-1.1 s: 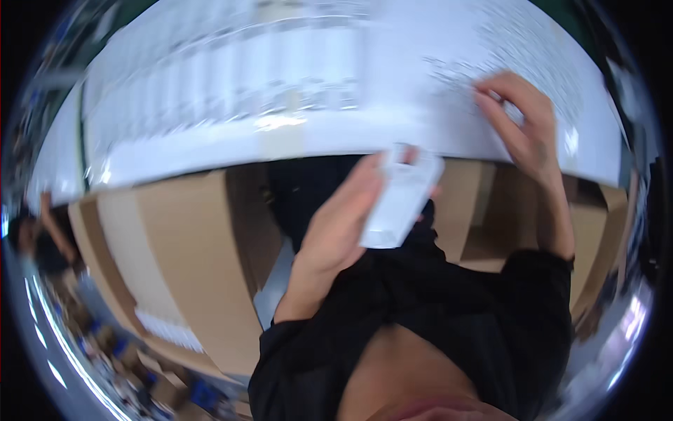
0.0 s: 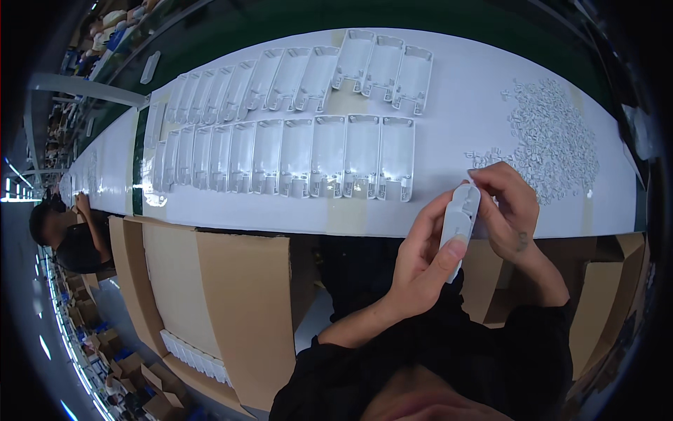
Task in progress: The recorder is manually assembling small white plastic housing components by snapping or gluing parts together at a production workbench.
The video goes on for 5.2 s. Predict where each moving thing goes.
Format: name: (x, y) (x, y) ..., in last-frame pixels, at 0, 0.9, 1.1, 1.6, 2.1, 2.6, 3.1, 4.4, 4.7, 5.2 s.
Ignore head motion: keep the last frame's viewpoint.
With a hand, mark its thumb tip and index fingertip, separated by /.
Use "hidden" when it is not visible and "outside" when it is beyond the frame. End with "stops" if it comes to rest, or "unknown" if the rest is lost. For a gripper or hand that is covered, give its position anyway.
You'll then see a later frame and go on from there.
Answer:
white plastic housing shell: (460, 224) (446, 215) (452, 219) (465, 207) outside hidden hidden hidden hidden (300, 50)
white plastic housing shell: (414, 79) (414, 79) (414, 79) (414, 79) (414, 79) (450, 89) (442, 211) (430, 206) (446, 203) (477, 205)
small white plastic clip: (470, 174) (462, 207) (460, 215) (473, 197) hidden hidden hidden hidden hidden hidden
small white plastic clip: hidden hidden hidden hidden hidden hidden hidden hidden (473, 159) (482, 223)
left hand: (461, 244)/(457, 190) (455, 230)/(447, 180) (462, 234)/(456, 180) (475, 226)/(469, 178) (487, 243)/(488, 211) (475, 247)/(473, 205) (431, 233)/(435, 199) (430, 230)/(429, 194) (446, 224)/(443, 189) (472, 219)/(472, 185)
right hand: (473, 193)/(468, 183) (467, 212)/(464, 211) (469, 217)/(466, 214) (482, 188)/(481, 191) outside (468, 101)/(470, 99) (487, 157)/(486, 152) (463, 134)/(467, 132) (480, 166)/(482, 169) (481, 245)/(479, 245)

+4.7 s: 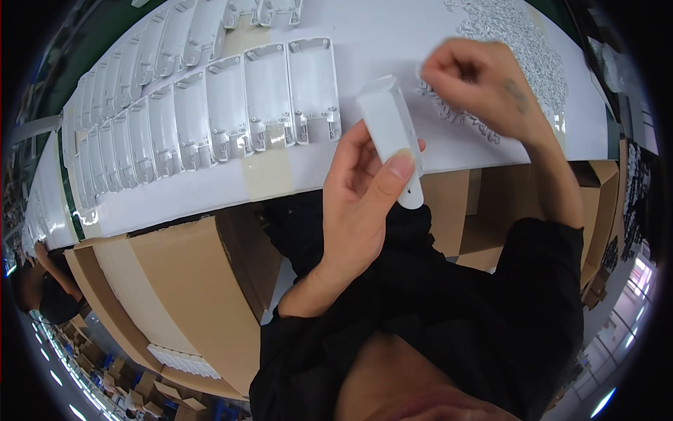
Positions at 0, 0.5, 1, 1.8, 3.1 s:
white plastic housing shell: (391, 135) (441, 132) (434, 130) (398, 182) (397, 165)
small white plastic clip: (422, 76) (445, 153) hidden hidden hidden
left hand: (397, 162)/(386, 117) (433, 152)/(425, 108) (435, 156)/(423, 106) (364, 197)/(370, 141) (383, 182)/(375, 137)
right hand: (431, 84)/(435, 87) (449, 182)/(446, 182) (445, 191)/(446, 190) (441, 166)/(433, 165) (434, 112)/(436, 111)

